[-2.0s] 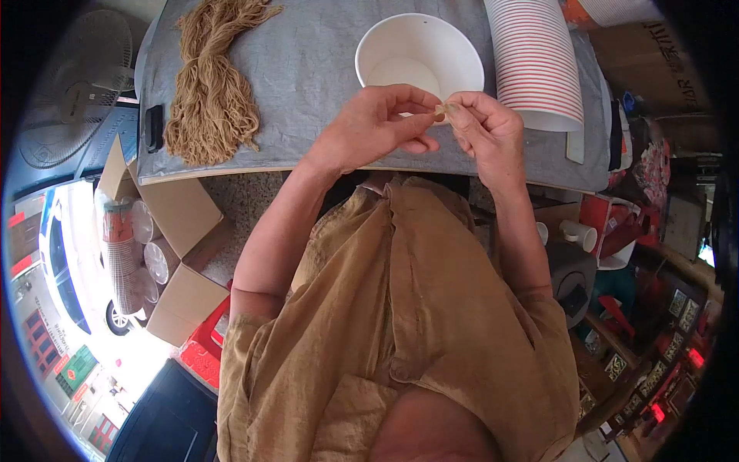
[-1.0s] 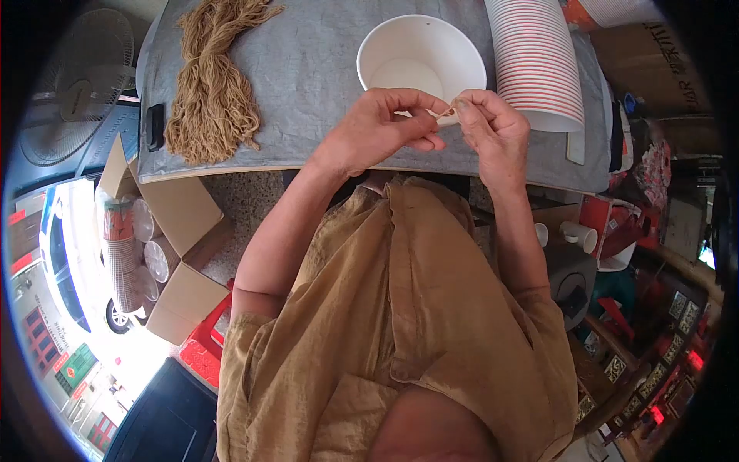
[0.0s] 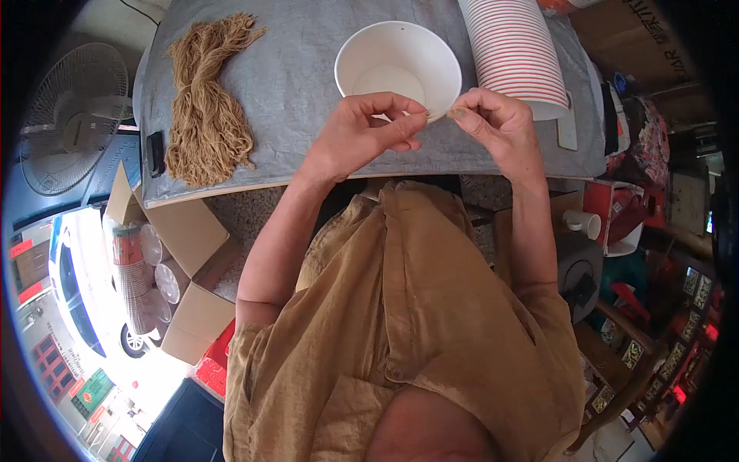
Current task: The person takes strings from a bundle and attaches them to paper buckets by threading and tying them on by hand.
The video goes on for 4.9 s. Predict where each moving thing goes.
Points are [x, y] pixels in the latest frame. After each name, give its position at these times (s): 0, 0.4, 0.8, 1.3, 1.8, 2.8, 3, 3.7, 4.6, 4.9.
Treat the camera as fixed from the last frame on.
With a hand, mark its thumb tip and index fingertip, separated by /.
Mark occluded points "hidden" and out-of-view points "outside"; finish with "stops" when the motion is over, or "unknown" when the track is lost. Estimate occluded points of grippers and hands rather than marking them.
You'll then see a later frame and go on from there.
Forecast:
orange paper bucket with white inside: [397, 70] [399, 68] [404, 73] [334, 63] [338, 47] [338, 47] [338, 47] [338, 47] [349, 96] [353, 97]
tan twine string: [439, 117] [435, 100] [458, 84] [447, 66] [426, 64] [393, 49] [368, 131] [437, 56] [403, 77] [404, 79]
left hand: [419, 119]/[423, 115] [415, 113]/[418, 112] [419, 127]/[417, 122] [386, 104]/[374, 99] [436, 138]/[443, 119] [349, 144]/[348, 138] [359, 138]/[355, 131] [297, 85]/[295, 62] [319, 166]/[327, 150] [324, 164]/[331, 152]
right hand: [457, 114]/[453, 113] [453, 97]/[450, 97] [482, 82]/[477, 80] [513, 81]/[500, 80] [462, 90]/[444, 90] [412, 110]/[409, 88] [373, 137]/[369, 126] [480, 4]/[477, 1] [364, 135]/[372, 136] [363, 140]/[368, 142]

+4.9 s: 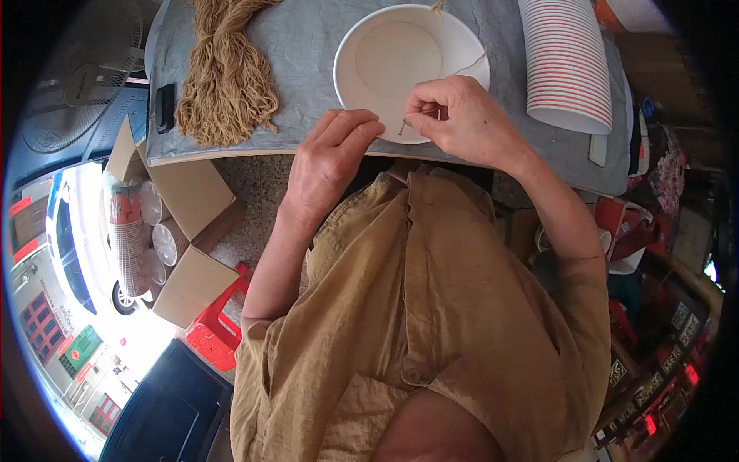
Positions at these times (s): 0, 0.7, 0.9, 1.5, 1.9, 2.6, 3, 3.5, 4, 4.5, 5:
orange paper bucket with white inside: [409, 70] [413, 69] [414, 62] [418, 50] [415, 39] [401, 44] [398, 43] [398, 34] [399, 36] [385, 32] [383, 43]
tan twine string: [472, 65] [473, 68] [468, 62] [476, 52] [460, 92] [446, 97] [444, 103] [434, 19] [434, 83] [420, 73] [415, 81]
left hand: [366, 139]/[378, 127] [369, 138]/[378, 126] [374, 132]/[387, 120] [388, 118]/[415, 111] [409, 102]/[430, 89] [403, 109]/[424, 95] [388, 105]/[407, 96] [419, 106]/[430, 96] [410, 81]/[432, 99] [410, 82]/[432, 94] [392, 88]/[418, 99]
right hand: [417, 120]/[421, 123] [418, 124]/[418, 125] [414, 120]/[415, 120] [446, 97]/[434, 81] [446, 120]/[455, 108] [426, 121]/[433, 110] [455, 113]/[454, 111] [442, 99]/[445, 94] [449, 86]/[452, 80] [429, 71]/[436, 69] [426, 69]/[436, 79]

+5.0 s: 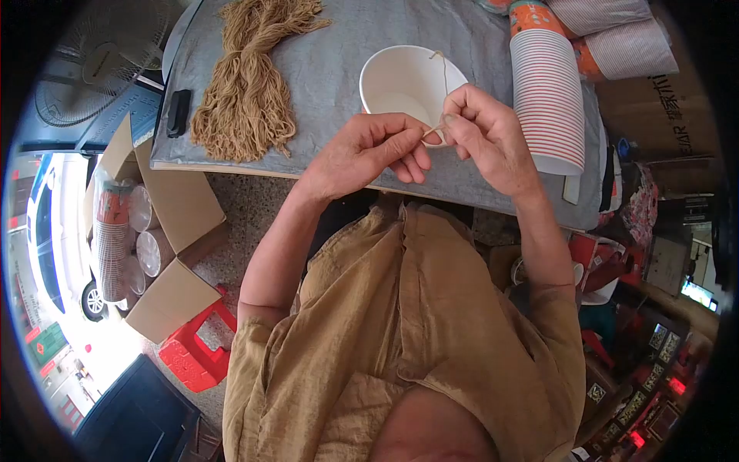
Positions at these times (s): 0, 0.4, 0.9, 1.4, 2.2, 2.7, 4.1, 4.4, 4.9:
orange paper bucket with white inside: [411, 92] [411, 103] [419, 103] [421, 100] [425, 102] stops
tan twine string: [436, 128] [430, 121] [421, 127] [443, 105] [441, 121] [444, 116] stops
left hand: [420, 132]/[435, 142] [414, 138]/[418, 145] [408, 141]/[409, 135] [409, 144]/[407, 130] [408, 129]/[403, 130] [407, 134]/[404, 130] [410, 137]/[411, 131] [411, 135]/[411, 130] [415, 141]/[413, 133]
right hand: [448, 120]/[453, 129] [439, 120]/[435, 125] [425, 119]/[421, 125] [418, 124]/[418, 131] [422, 150]/[433, 133] [420, 141]/[426, 134] [426, 141]/[430, 136] [426, 144]/[428, 138] [431, 141]/[432, 138]

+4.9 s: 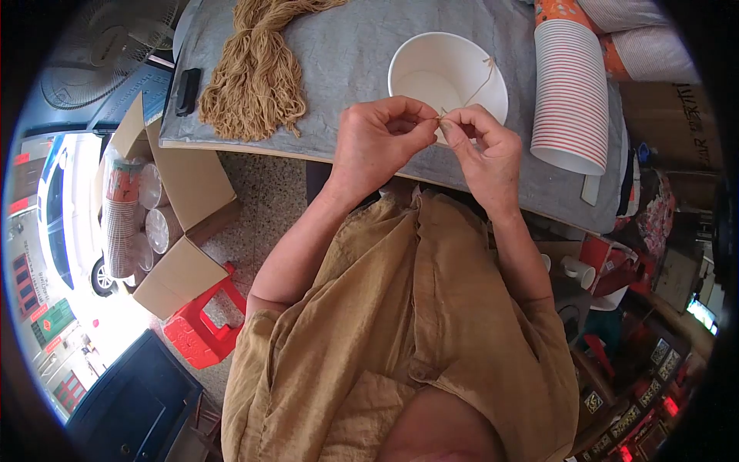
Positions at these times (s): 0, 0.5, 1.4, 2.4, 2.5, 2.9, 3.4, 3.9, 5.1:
orange paper bucket with white inside: [447, 84] [448, 84] [448, 83] [451, 85] [451, 86] [454, 91] [457, 95] [461, 101] [469, 109]
tan twine string: [465, 103] [469, 100] [469, 98] [472, 101] [472, 103] [470, 110] [476, 119] [473, 120] [463, 117]
left hand: [429, 125]/[428, 117] [431, 116]/[432, 108] [433, 114]/[432, 111] [437, 125]/[438, 117] [438, 127]/[439, 118] [445, 132]/[444, 126] [443, 136]/[440, 128] [444, 141]/[441, 135] [453, 124]/[454, 123]
right hand: [447, 126]/[448, 123] [448, 122]/[449, 121] [446, 125]/[446, 122] [452, 119]/[449, 118] [455, 117]/[449, 120] [455, 111]/[450, 114] [456, 130]/[452, 126] [454, 137]/[456, 139] [466, 115]/[457, 113]

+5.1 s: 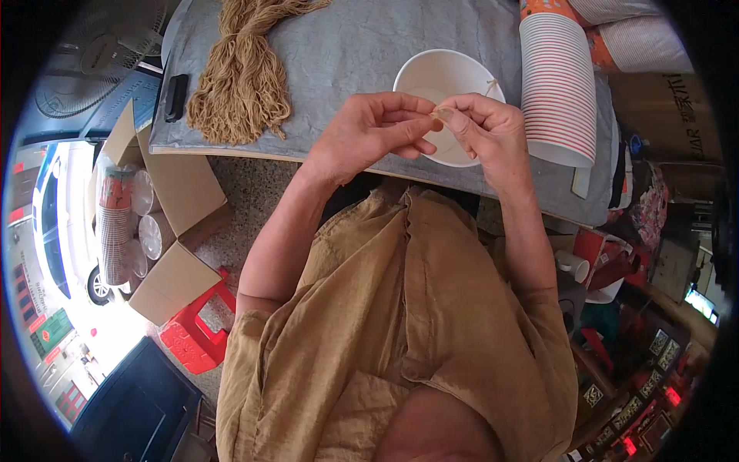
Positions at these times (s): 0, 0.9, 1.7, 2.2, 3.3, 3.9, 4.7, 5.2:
orange paper bucket with white inside: [448, 104] [448, 103] [463, 143] [451, 216] outside outside outside outside
tan twine string: [442, 112] [443, 114] [494, 152] [490, 152] outside outside outside outside
left hand: [431, 120]/[434, 119] [425, 125]/[436, 122] [433, 175]/[436, 170] [431, 231]/[434, 218] outside outside [538, 145]/[538, 137] [535, 162]/[535, 154]
right hand: [445, 110]/[437, 108] [454, 109]/[448, 110] [534, 153]/[528, 156] [497, 120]/[490, 122] [502, 188]/[495, 187] [487, 183]/[483, 182] [589, 166]/[594, 167] [586, 182]/[590, 182]

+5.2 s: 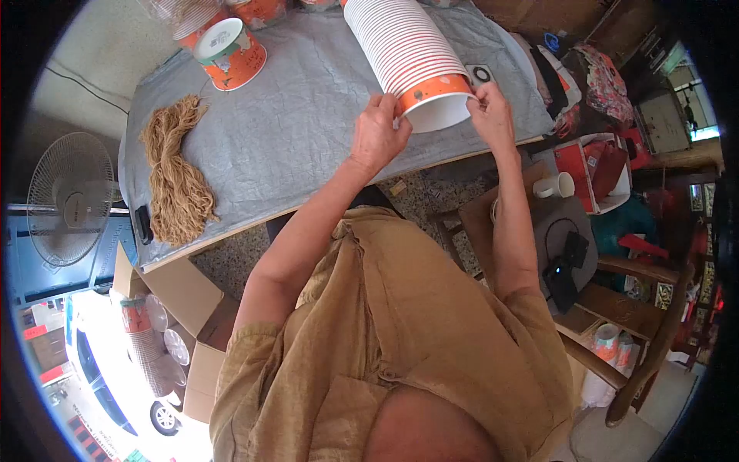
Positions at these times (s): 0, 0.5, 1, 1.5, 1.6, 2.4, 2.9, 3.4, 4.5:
orange paper bucket with white inside: [434, 102] [403, 147] [317, 148] [289, 147] [287, 145] [284, 146] [286, 146] [287, 148] [232, 98]
left hand: [401, 117]/[393, 111] [349, 148]/[346, 142] [280, 161]/[289, 161] [268, 147]/[282, 138] [270, 147]/[283, 137] [273, 150]/[286, 139] [275, 148]/[288, 137] [274, 149]/[287, 138] [182, 162]/[173, 146]
right hand: [472, 97]/[478, 94] [466, 131]/[467, 111] [321, 161]/[343, 101] [306, 164]/[320, 105] [304, 164]/[306, 106] [291, 161]/[282, 126] [294, 159]/[284, 126] [294, 159]/[287, 130] [273, 188]/[275, 186]

